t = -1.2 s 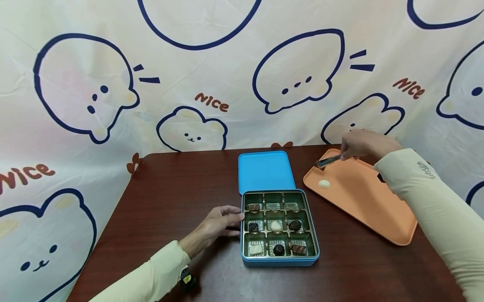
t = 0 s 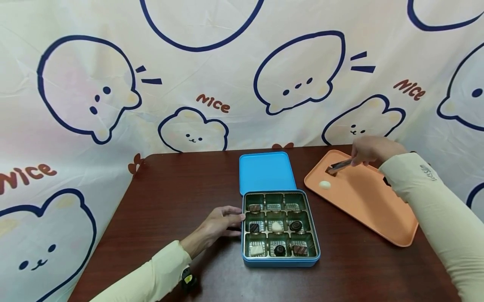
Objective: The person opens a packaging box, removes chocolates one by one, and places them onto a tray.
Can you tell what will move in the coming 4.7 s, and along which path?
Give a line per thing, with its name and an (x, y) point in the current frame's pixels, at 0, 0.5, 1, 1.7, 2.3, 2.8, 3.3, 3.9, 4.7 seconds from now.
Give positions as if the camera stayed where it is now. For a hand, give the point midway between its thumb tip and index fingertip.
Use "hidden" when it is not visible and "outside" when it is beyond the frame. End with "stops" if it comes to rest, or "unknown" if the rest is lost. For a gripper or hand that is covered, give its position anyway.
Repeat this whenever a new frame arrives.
black tongs: (341, 164) (321, 158) (282, 170) (264, 190) (263, 199) (260, 200) (260, 200) (267, 181) (316, 152)
brown rectangular chocolate: (255, 208) (255, 208) (255, 208) (255, 208) (255, 208) (255, 207) (254, 207) (258, 190) (306, 156)
right hand: (349, 166) (327, 160) (290, 171) (267, 189) (266, 196) (265, 197) (268, 195) (274, 180) (325, 152)

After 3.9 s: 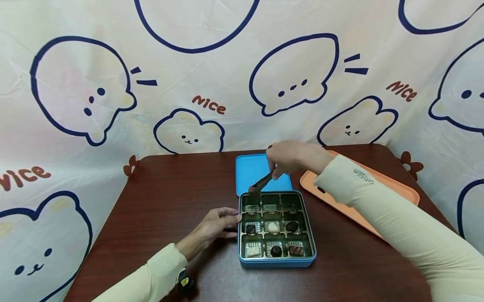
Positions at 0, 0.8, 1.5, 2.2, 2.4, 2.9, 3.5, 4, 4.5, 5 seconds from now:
black tongs: (262, 182) (311, 153) (341, 155) (342, 160) (342, 156) (318, 152) (301, 184) (300, 208) (297, 214) (296, 216)
brown rectangular chocolate: (253, 190) (301, 157) (332, 160) stops
right hand: (270, 180) (320, 153) (347, 158) (349, 160) (348, 159) (326, 153) (309, 183) (307, 203) (304, 209) (304, 209)

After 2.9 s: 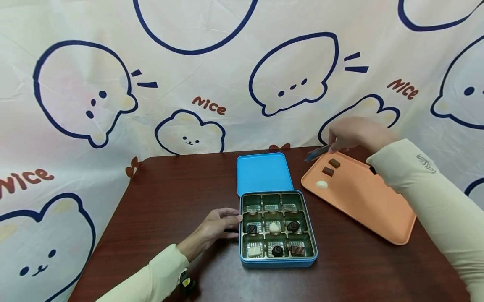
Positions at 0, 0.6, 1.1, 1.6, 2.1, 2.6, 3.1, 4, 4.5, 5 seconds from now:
black tongs: (318, 152) (301, 184) (300, 208) (298, 214) (297, 216) (297, 216) (300, 206) (336, 171) (350, 180) (349, 182)
dark oval chocolate: (293, 226) (293, 226) (293, 226) (293, 226) (292, 226) (292, 226) (292, 219) (326, 180) (341, 189) (340, 191)
right hand: (326, 152) (309, 183) (307, 203) (304, 209) (305, 208) (305, 208) (308, 203) (344, 169) (360, 177) (359, 179)

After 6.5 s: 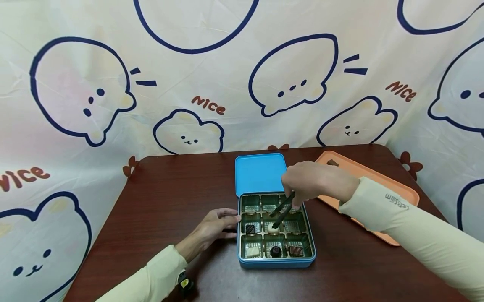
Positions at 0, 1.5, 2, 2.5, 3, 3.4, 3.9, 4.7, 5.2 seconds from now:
black tongs: (283, 209) (281, 218) (277, 221) (277, 219) (284, 204) (301, 182) (331, 169) (350, 172) (351, 170)
white swirl chocolate: (272, 226) (272, 226) (270, 228) (269, 226) (273, 215) (288, 192) (320, 175) (341, 177) (342, 178)
right hand: (286, 205) (285, 214) (284, 215) (282, 211) (292, 201) (310, 184) (340, 168) (360, 172) (361, 169)

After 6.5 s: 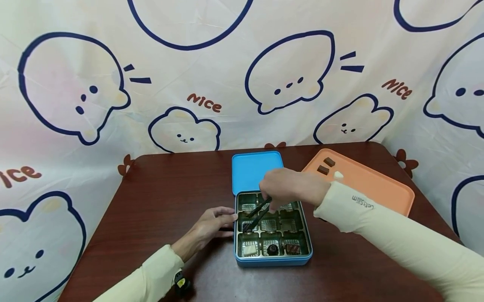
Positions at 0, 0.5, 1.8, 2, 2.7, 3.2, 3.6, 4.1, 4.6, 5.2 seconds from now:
black tongs: (258, 215) (255, 220) (283, 173) (298, 165) (338, 156) (352, 159) (356, 163) (357, 164) (352, 154) (311, 177)
dark square chocolate: (247, 227) (247, 227) (271, 183) (286, 172) (328, 161) (341, 164) (346, 168) stops
right hand: (263, 208) (260, 215) (294, 177) (309, 167) (347, 158) (361, 162) (366, 165) (366, 166) (362, 156) (320, 183)

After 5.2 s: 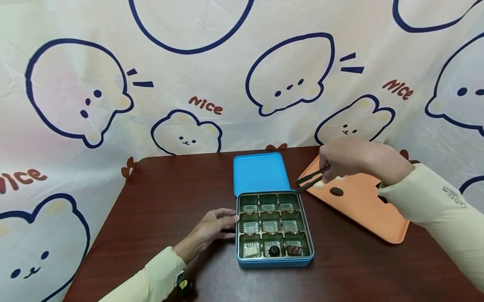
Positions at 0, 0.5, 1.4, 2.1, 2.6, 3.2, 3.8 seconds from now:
black tongs: (312, 178) (300, 215) (299, 238) (297, 239) (301, 230) (311, 200) (346, 177)
striped rectangular chocolate: (294, 251) (294, 251) (294, 251) (294, 249) (295, 242) (301, 210) (338, 186)
right hand: (321, 183) (309, 215) (307, 233) (306, 230) (309, 224) (324, 199) (357, 175)

